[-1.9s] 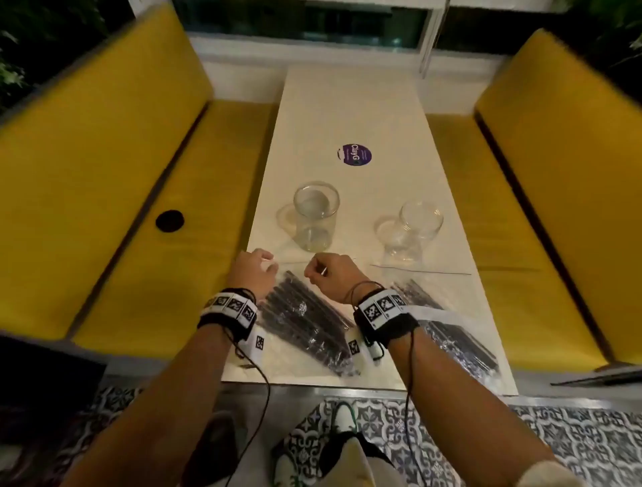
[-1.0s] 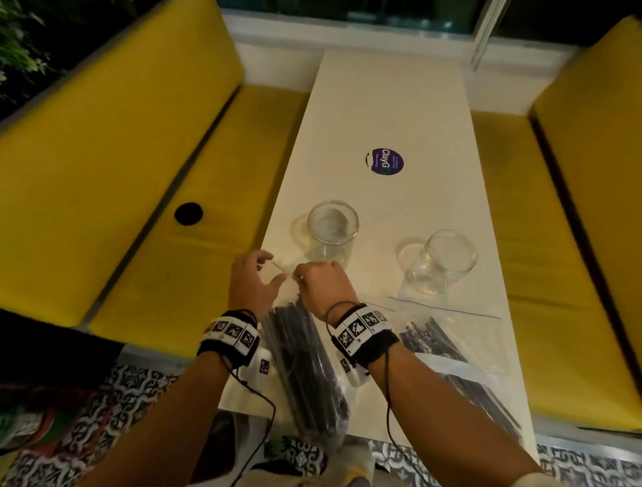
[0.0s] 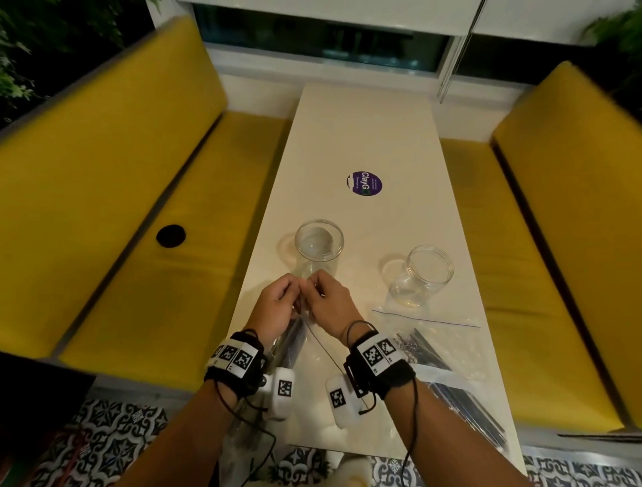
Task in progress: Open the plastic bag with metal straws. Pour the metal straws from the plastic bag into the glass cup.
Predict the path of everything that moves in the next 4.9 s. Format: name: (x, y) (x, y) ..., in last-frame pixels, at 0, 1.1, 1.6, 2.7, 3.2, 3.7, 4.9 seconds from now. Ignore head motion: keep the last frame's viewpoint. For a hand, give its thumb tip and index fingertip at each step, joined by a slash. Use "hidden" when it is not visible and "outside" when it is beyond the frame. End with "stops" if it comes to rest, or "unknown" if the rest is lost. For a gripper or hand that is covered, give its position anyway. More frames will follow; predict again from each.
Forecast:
clear plastic zip bag: (301, 356) (310, 355) (314, 364) (312, 346) (304, 342) (308, 343) (323, 367)
bundle of metal straws: (281, 367) (285, 369) (291, 377) (314, 352) (311, 352) (314, 348) (319, 351)
left hand: (296, 284)/(306, 295) (302, 297)/(302, 309) (315, 309)/(309, 316) (291, 289)/(290, 303) (272, 294)/(277, 304) (287, 292)/(292, 305) (318, 289)/(306, 293)
right hand: (302, 280)/(307, 294) (325, 294)/(328, 309) (329, 295)/(335, 312) (303, 352)/(359, 294) (312, 347)/(336, 294) (315, 352)/(342, 287) (323, 302)/(313, 305)

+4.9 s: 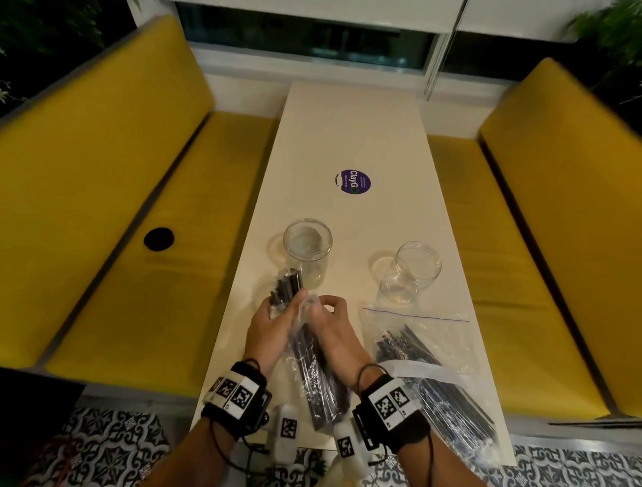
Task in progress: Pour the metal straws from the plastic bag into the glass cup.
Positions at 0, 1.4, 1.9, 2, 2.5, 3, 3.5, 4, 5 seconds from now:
clear plastic zip bag: (313, 367) (302, 353) (299, 357) (296, 350) (292, 370) (283, 304) (286, 301) (311, 292) (394, 212)
bundle of metal straws: (308, 351) (296, 343) (294, 339) (290, 335) (289, 350) (270, 299) (273, 301) (294, 293) (379, 216)
left hand: (305, 289)/(295, 293) (296, 312)/(304, 309) (302, 304)/(308, 297) (292, 289)/(298, 290) (296, 300)/(308, 290) (253, 261)/(255, 264) (249, 270)/(260, 273) (264, 269)/(275, 270) (275, 271)/(263, 260)
right hand: (311, 301)/(302, 305) (335, 284)/(329, 286) (322, 291)/(327, 292) (316, 291)/(318, 289) (291, 312)/(286, 312) (311, 313)/(321, 292) (340, 286)/(323, 270) (337, 279)/(360, 264) (428, 190)/(441, 173)

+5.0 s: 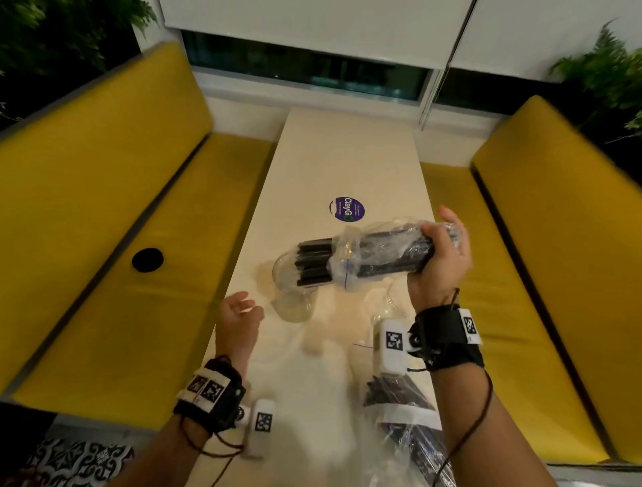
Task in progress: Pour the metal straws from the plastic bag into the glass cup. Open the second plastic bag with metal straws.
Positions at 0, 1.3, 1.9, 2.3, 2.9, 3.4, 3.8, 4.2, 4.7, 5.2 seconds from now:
clear plastic zip bag: (386, 251) (331, 247) (331, 235) (298, 236) (285, 255) (292, 229) (266, 345) (268, 410) (299, 399) (311, 379)
bundle of metal straws: (371, 254) (339, 253) (337, 246) (309, 243) (303, 263) (302, 270) stops
clear zip bag with white stripe: (398, 414) (398, 414) (398, 414) (398, 414) (398, 414) (398, 414) (398, 414) (398, 414) (398, 414) (442, 444)
bundle of metal straws: (406, 427) (406, 427) (406, 427) (406, 427) (406, 427) (406, 427) (406, 427) (406, 427) (406, 427) (441, 452)
left hand: (262, 305)/(250, 294) (319, 293)/(290, 251) (323, 296)/(297, 258) (323, 295)/(285, 260) (307, 306)/(270, 266) (316, 303)/(272, 266) (248, 287)/(266, 279) (282, 364)/(274, 349) (294, 352)/(298, 342) (370, 344)/(366, 335)
right hand: (420, 230)/(434, 215) (370, 219)/(371, 215) (365, 196)/(365, 191) (303, 212)/(312, 183) (293, 263)/(301, 215) (332, 229)/(329, 202) (309, 317)/(308, 299) (289, 383)/(296, 358) (306, 381)/(310, 367) (393, 359)/(385, 346)

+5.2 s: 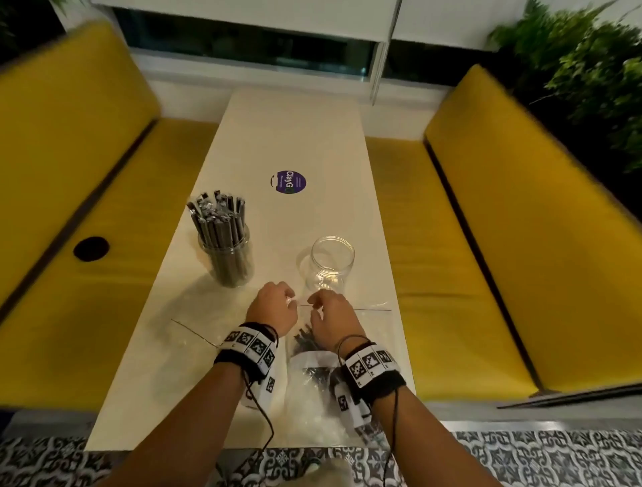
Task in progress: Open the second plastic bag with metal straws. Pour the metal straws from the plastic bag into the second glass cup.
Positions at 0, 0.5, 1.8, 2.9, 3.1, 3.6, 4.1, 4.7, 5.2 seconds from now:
clear zip bag with white stripe: (326, 367) (324, 367) (315, 384) (317, 372) (317, 380) (328, 354) (326, 343) (322, 333) (309, 338)
bundle of metal straws: (331, 377) (329, 379) (304, 388) (301, 380) (300, 391) (309, 362) (315, 349) (317, 343) (318, 351)
left hand: (294, 300)/(293, 293) (294, 310)/(300, 303) (323, 287)/(331, 289) (318, 291)/(316, 302) (324, 302)/(320, 310) (329, 288)/(311, 316) (314, 315)/(311, 305) (314, 277)/(310, 291) (310, 271)/(305, 288)
right hand: (314, 311)/(309, 300) (326, 307)/(320, 293) (328, 282)/(335, 293) (349, 305)/(346, 308) (329, 305)/(335, 317) (363, 304)/(367, 306) (362, 304)/(365, 302) (372, 310)/(377, 278) (296, 352)/(344, 282)

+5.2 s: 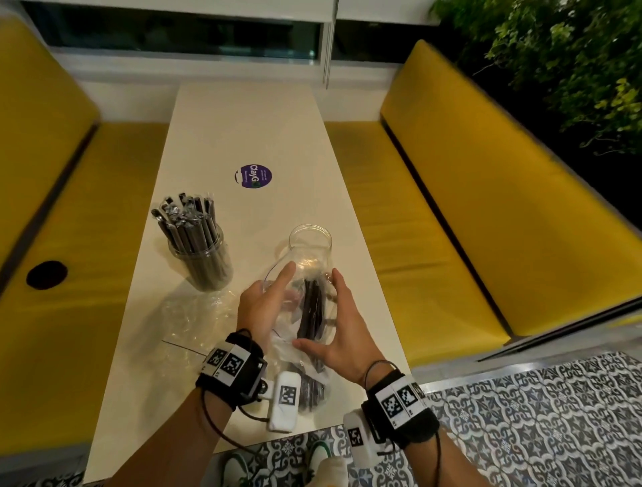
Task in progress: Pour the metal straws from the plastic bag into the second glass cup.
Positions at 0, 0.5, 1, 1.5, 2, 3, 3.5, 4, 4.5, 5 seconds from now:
clear zip bag with white stripe: (301, 326) (301, 327) (300, 335) (307, 341) (308, 344) (304, 340) (310, 341) (310, 329) (284, 351) (301, 279)
bundle of metal straws: (312, 336) (307, 332) (310, 330) (316, 324) (311, 328) (299, 328) (309, 331) (309, 324) (284, 333) (287, 272)
left hand: (292, 261)/(288, 279) (281, 264)/(282, 287) (279, 267)/(281, 275) (272, 299)/(284, 281) (337, 289)/(321, 273) (307, 279)/(304, 278) (325, 281)/(323, 280) (302, 277)/(317, 273) (298, 287)/(306, 281) (267, 235)/(270, 239)
right hand: (290, 342)/(327, 267) (336, 307)/(331, 282) (284, 351)/(313, 280) (301, 328)/(322, 288) (306, 319)/(307, 290) (322, 284)/(325, 278) (326, 292)/(322, 293) (328, 283)/(322, 273) (296, 288)/(294, 289) (355, 268)/(328, 267)

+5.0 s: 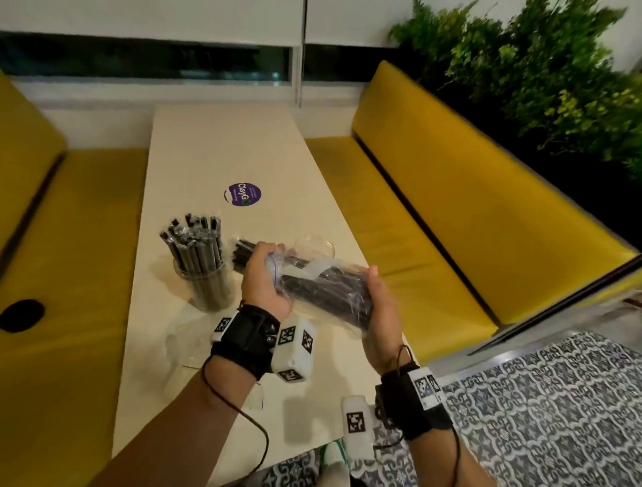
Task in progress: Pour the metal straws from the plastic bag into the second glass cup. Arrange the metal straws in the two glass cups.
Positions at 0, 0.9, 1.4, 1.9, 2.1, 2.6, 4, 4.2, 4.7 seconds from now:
clear zip bag with white stripe: (319, 286) (381, 213) (365, 219) (340, 206) (334, 216) (329, 205) (298, 326) (302, 342) (318, 329)
bundle of metal straws: (304, 281) (353, 229) (343, 234) (316, 217) (312, 232) (312, 238) stops
left hand: (281, 247)/(285, 251) (291, 248)/(302, 257) (335, 267)/(293, 238) (338, 264)/(298, 247) (330, 271)/(291, 248) (325, 274)/(286, 259) (280, 315)/(283, 309) (288, 329)/(294, 331) (288, 284)/(275, 263)
right hand: (371, 270)/(343, 273) (400, 192)/(413, 183) (377, 191)/(385, 187) (318, 180)/(325, 165) (322, 180)/(325, 178) (339, 205)/(338, 180) (298, 326)/(299, 298) (306, 333)/(297, 326) (327, 278)/(326, 273)

